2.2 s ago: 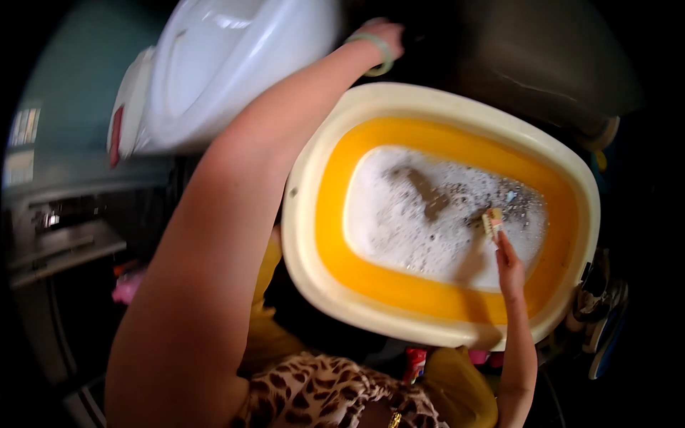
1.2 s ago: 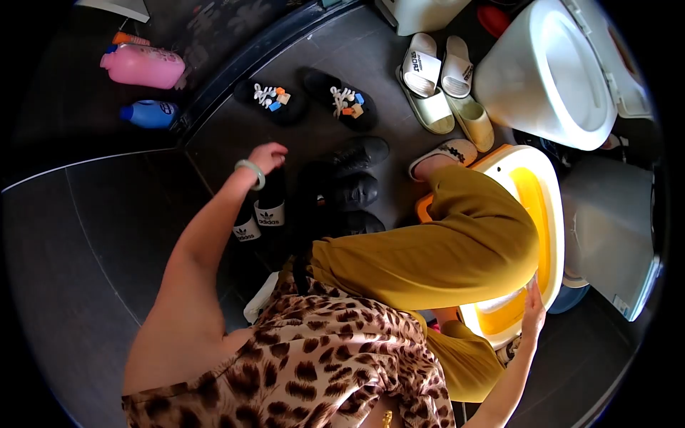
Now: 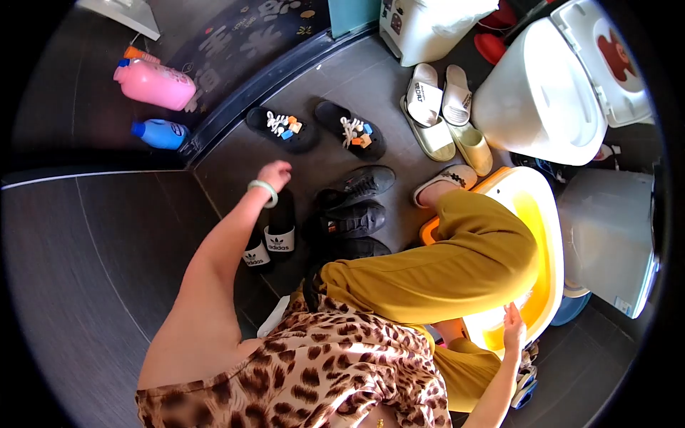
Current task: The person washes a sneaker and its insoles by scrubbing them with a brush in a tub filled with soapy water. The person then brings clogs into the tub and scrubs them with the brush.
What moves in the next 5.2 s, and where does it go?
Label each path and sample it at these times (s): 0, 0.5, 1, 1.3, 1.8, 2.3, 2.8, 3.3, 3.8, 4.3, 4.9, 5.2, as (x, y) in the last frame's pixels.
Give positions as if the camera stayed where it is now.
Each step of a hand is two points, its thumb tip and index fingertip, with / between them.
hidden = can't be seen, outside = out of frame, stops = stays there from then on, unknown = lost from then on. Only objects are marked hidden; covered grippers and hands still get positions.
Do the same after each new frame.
left hand: (279, 159)/(279, 150) (266, 103)/(263, 92) (285, 152)/(288, 138) (291, 158)/(295, 144) (296, 171)/(301, 155) (303, 176)/(309, 161) stops
right hand: (499, 300)/(504, 286) (494, 299)/(496, 298) (496, 291)/(495, 293) (489, 295)/(491, 294) (485, 298)/(487, 300) (484, 298)/(486, 302) stops

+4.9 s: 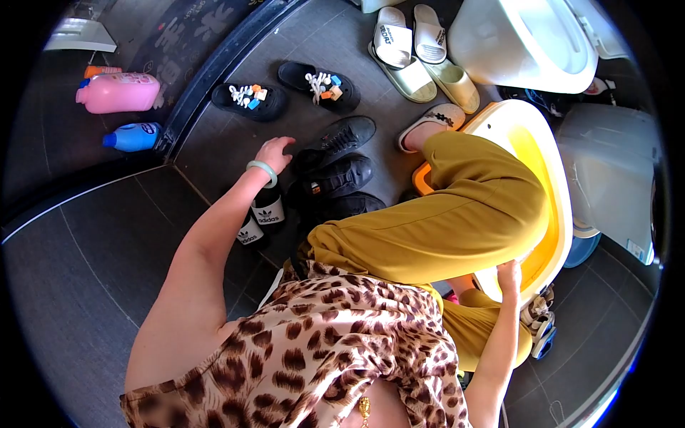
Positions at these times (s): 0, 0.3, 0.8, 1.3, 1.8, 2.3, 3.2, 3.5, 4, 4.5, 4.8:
small scrubbing brush: hidden hidden hidden hidden hidden hidden (512, 230) (508, 234) (507, 236) (502, 245) (499, 245)
right hand: (488, 240)/(491, 245) (488, 239)/(492, 244) (487, 240)/(491, 244) (488, 240)/(490, 243) (503, 252)/(504, 244) (505, 241)/(506, 234) (518, 243)/(522, 230) (508, 237)/(510, 226) (503, 239)/(507, 226) (499, 239)/(502, 228) (497, 242)/(500, 228)

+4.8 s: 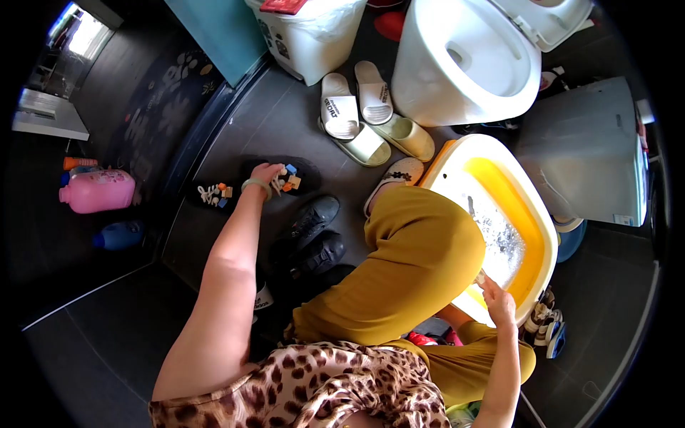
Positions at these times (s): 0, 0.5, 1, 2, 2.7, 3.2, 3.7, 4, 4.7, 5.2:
small scrubbing brush: (481, 278) (492, 279) (528, 291) (494, 242) (494, 253) (497, 230) (498, 230) (496, 230) (493, 254) (492, 254)
black clog with charms: (285, 177) (416, 94) (586, 239) (465, 233) (474, 228) (468, 227) (471, 225) (468, 225) (485, 224) (469, 229)
left hand: (275, 146)/(270, 149) (347, 44)/(368, 54) (601, 223)/(594, 228) (471, 211)/(467, 218) (480, 231)/(479, 227) (481, 229)/(474, 231) (484, 227)/(477, 229) (480, 229)/(469, 230) (485, 204)/(476, 207) (460, 209)/(464, 191)
right hand: (478, 276)/(479, 262) (495, 275)/(498, 264) (535, 298)/(536, 288) (489, 252)/(496, 238) (488, 253)/(496, 246) (493, 235)/(498, 225) (494, 236)/(502, 225) (492, 236)/(500, 225) (491, 255)/(494, 250) (492, 254)/(497, 249)

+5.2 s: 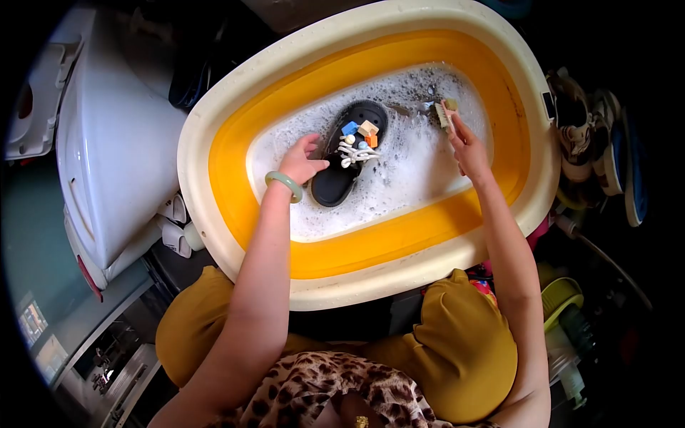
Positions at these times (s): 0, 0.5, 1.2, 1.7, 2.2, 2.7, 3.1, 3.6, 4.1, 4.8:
small scrubbing brush: (446, 113) (447, 115) (442, 118) (437, 117) (476, 115) (485, 113) (455, 147) (499, 166) (552, 182) (462, 155)
black clog with charms: (349, 153) (354, 149) (361, 168) (379, 150) (373, 188) stops
black clog with charms: hidden hidden hidden hidden (207, 322) (207, 322) (224, 297) (172, 312) (127, 375) (314, 164)
left hand: (318, 148)/(306, 119) (333, 150)/(320, 132) (348, 181)/(335, 135) (362, 157)/(364, 127) (292, 161)/(314, 132) (184, 299)/(177, 290) (213, 302)/(202, 303) (155, 309)/(141, 305) (66, 325)/(40, 303) (254, 130)/(259, 131)
right hand: (442, 116)/(446, 99) (442, 118)/(445, 100) (443, 119)/(446, 101) (438, 122)/(439, 105) (462, 128)/(448, 107) (471, 144)/(451, 112) (445, 179)/(422, 137) (478, 184)/(464, 144) (554, 189)/(551, 155) (468, 166)/(465, 141)

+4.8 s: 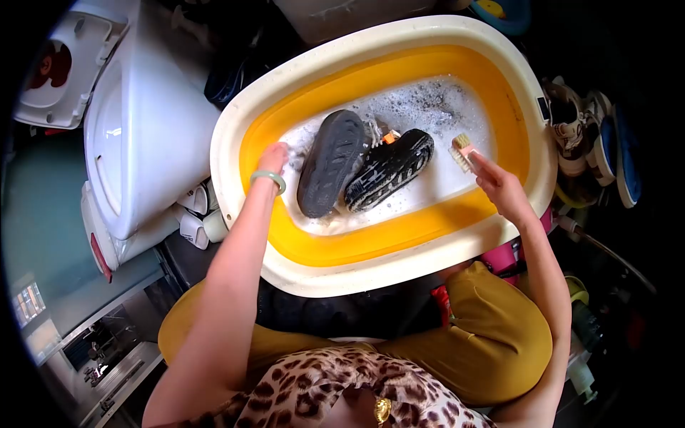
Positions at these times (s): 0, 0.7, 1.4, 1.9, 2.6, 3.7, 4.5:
small scrubbing brush: (464, 153) (463, 155) (468, 146) (453, 143) (463, 144) (473, 150) (462, 148)
black clog with charms: (331, 163) (318, 145) (323, 150) (330, 159) (330, 170) (317, 174) (333, 155)
left hand: (277, 128)/(281, 130) (318, 153)/(288, 118) (328, 163)/(300, 123) (329, 171)/(303, 132) (333, 183)/(310, 144) (316, 174)/(314, 140) (334, 160)/(306, 125)
right hand: (471, 163)/(467, 140) (464, 164)/(462, 143) (467, 153)/(468, 132) (455, 150)/(453, 129) (464, 151)/(464, 133) (473, 155)/(473, 135) (462, 155)/(462, 136)

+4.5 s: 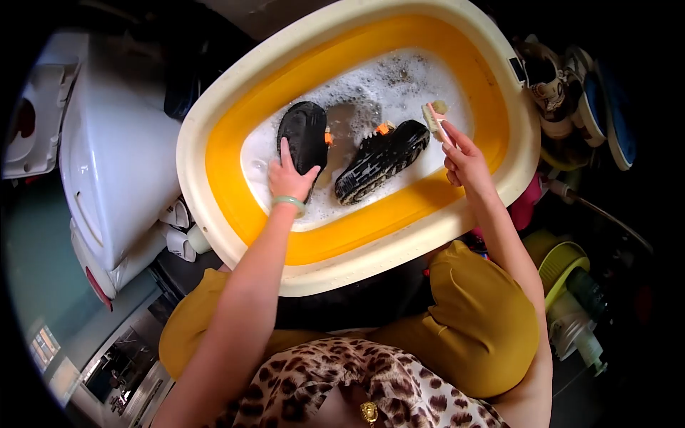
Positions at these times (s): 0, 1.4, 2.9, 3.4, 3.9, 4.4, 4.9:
small scrubbing brush: (436, 121) (445, 118) (346, 124) (340, 179) (345, 172) (343, 110) (356, 106)
black clog with charms: (382, 162) (335, 135) (347, 173) (349, 162) (347, 161) (344, 169) (345, 169)
black clog with charms: (303, 147) (282, 158) stops
left hand: (305, 151)/(271, 122) (340, 124)/(306, 110) (332, 165)/(327, 143) (334, 169)/(327, 148) (332, 168)/(331, 152) (330, 168)/(326, 149) (328, 172)/(326, 146)
right hand: (436, 128)/(434, 108) (446, 128)/(442, 108) (358, 141)/(340, 121) (359, 191)/(334, 172) (365, 181)/(340, 167) (351, 117)/(337, 101) (355, 108)/(342, 89)

